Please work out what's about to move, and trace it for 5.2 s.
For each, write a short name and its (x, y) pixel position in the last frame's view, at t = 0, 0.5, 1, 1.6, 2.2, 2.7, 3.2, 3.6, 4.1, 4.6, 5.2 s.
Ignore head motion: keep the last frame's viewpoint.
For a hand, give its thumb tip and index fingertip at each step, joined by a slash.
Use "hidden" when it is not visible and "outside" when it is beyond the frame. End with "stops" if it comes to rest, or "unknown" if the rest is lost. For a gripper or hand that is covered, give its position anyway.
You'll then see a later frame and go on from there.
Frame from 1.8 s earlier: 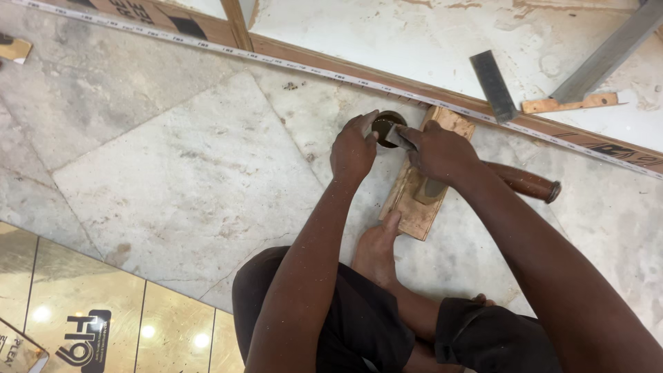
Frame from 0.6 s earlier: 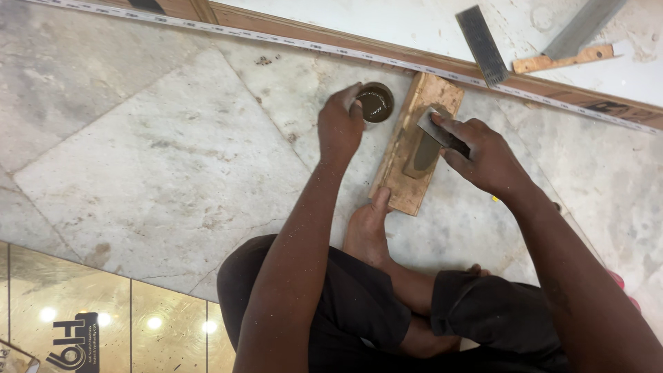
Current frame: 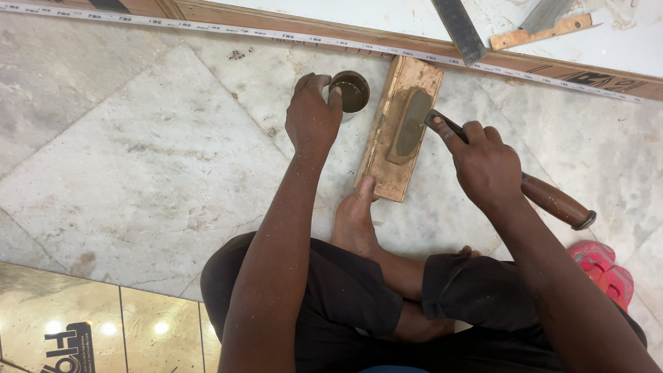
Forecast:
wide chisel with brown wooden handle: (511, 173) (489, 174) (488, 174) (487, 163) (483, 192) (484, 174) (481, 156) (479, 165) (479, 161) (485, 190) (489, 168)
left hand: (334, 92)/(327, 82) (421, 162)/(416, 143) (406, 185)/(416, 147) (417, 169)/(420, 123) (406, 195)/(417, 150) (404, 177)/(409, 138) (414, 163)/(414, 119) (412, 180)/(410, 133) (411, 168)/(412, 123) (416, 205)/(420, 145) (419, 180)/(421, 130)
right hand: (463, 149)/(437, 123) (433, 157)/(427, 127) (428, 157)/(421, 132) (431, 136)/(423, 115) (423, 167)/(413, 146) (427, 144)/(417, 129) (428, 126)/(419, 110) (425, 139)/(415, 122) (425, 140)/(416, 123) (430, 162)/(418, 140) (434, 147)/(424, 123)

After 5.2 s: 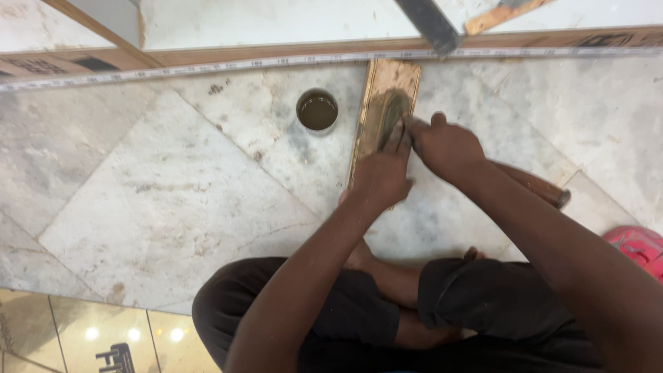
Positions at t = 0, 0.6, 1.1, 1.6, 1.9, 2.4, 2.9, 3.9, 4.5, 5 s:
wide chisel with brown wooden handle: (483, 164) (487, 148) (478, 168) (475, 183) (476, 141) (471, 163) (471, 182) (476, 193) (474, 155) (479, 177)
left hand: (408, 184)/(404, 132) (418, 169)/(407, 116) (400, 187)/(396, 134) (400, 201)/(395, 148) (404, 160)/(398, 113) (398, 165)/(395, 123) (389, 184)/(389, 147) (398, 199)/(399, 154) (400, 156)/(397, 124) (376, 171)/(368, 158)
right hand: (419, 148)/(407, 125) (417, 134)/(409, 122) (408, 143)/(401, 128) (412, 160)/(394, 137) (410, 129)/(398, 110) (409, 145)/(398, 126) (407, 161)/(395, 139) (410, 163)/(401, 145) (413, 132)/(406, 121) (461, 131)/(450, 147)

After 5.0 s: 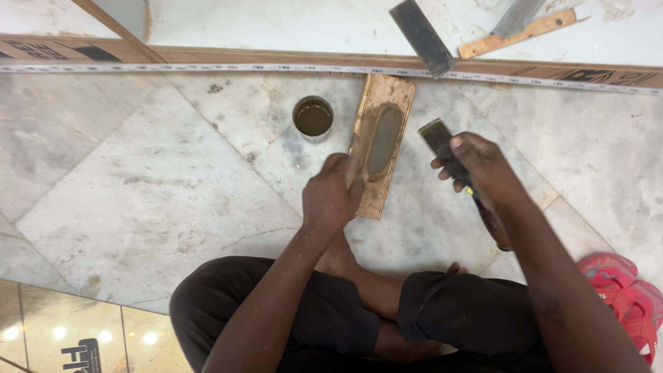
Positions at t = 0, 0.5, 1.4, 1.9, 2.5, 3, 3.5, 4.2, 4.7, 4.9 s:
wide chisel with brown wooden handle: (468, 184) (446, 184) (441, 184) (441, 183) (426, 196) (427, 196) (432, 195) (438, 184) stops
left hand: (366, 173)/(359, 159) (416, 220)/(413, 188) (401, 211)/(398, 170) (406, 193)/(398, 157) (355, 137)/(393, 145) (356, 138)/(389, 142) (354, 138)/(382, 143) (339, 146)/(318, 120) (330, 152)/(312, 137) (331, 150)/(316, 131)
right hand: (453, 137)/(442, 152) (418, 157)/(417, 162) (405, 177)/(409, 155) (406, 177)/(406, 152) (407, 164)/(397, 173) (409, 162)/(399, 171) (417, 160)/(408, 169) (421, 152)/(412, 151) stops

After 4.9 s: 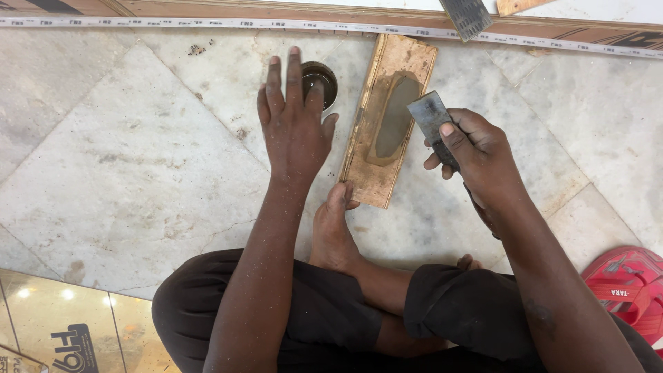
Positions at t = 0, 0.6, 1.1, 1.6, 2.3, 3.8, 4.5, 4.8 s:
wide chisel with brown wooden handle: (460, 166) (469, 155) (475, 151) (474, 151) (467, 154) (470, 153) (469, 159) (465, 167)
left hand: (334, 117)/(318, 94) (371, 126)/(373, 108) (377, 145)/(385, 133) (374, 146)/(385, 134) (358, 117)/(318, 94) (368, 139)/(386, 120) (364, 114)/(363, 95) (349, 106)/(317, 99)
right hand: (442, 125)/(431, 122) (449, 123)/(441, 117) (456, 120)/(449, 114) (454, 120)/(445, 116) (443, 126)/(436, 122) (453, 120)/(443, 118) (453, 124)/(440, 123) (449, 125)/(433, 127)

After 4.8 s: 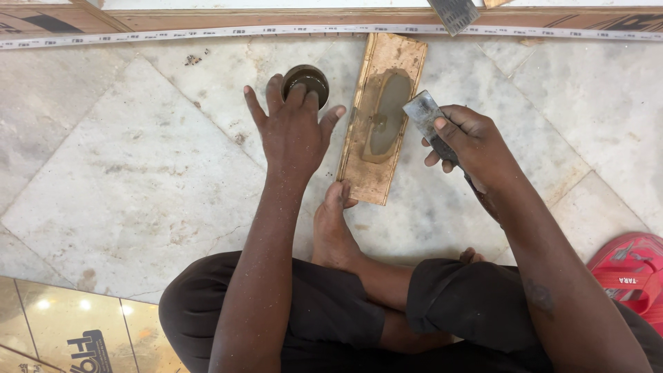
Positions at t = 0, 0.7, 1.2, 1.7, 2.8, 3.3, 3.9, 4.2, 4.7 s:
wide chisel with brown wooden handle: (456, 161) (459, 154) (457, 156) (454, 159) (473, 171) (482, 163) (480, 176) (480, 142) (477, 183)
left hand: (341, 107)/(310, 102) (365, 151)/(376, 141) (363, 128)/(367, 118) (335, 102)/(323, 94) (401, 191)/(405, 149) (399, 185)/(396, 137) (385, 185)/(394, 135) (388, 155)/(396, 114) (377, 175)/(391, 137)
right hand: (437, 120)/(422, 123) (443, 113)/(429, 117) (442, 115)/(428, 119) (435, 120)/(425, 130) (417, 136)/(410, 128) (409, 147)/(403, 125) (411, 154)/(394, 132) (412, 117)/(399, 93) (412, 155)/(395, 128)

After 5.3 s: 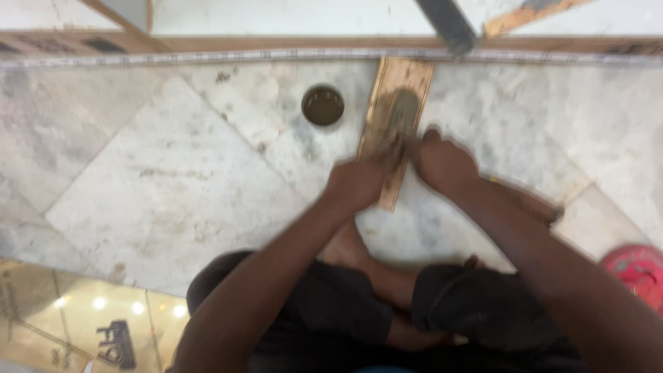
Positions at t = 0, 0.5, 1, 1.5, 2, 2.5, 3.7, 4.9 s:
wide chisel with brown wooden handle: (480, 179) (480, 156) (468, 188) (475, 188) (473, 195) (473, 181) (472, 182) (476, 157)
left hand: (376, 183)/(398, 149) (377, 156)/(399, 119) (372, 186)/(394, 152) (374, 182)/(397, 151) (376, 183)/(395, 156) (371, 176)/(392, 146) (376, 174)/(394, 139) (385, 151)/(403, 118)
right hand: (410, 151)/(406, 138) (418, 130)/(409, 108) (407, 162)/(401, 142) (410, 158)/(401, 140) (411, 161)/(403, 146) (409, 155)/(399, 134) (409, 150)/(402, 133) (418, 126)/(408, 108)

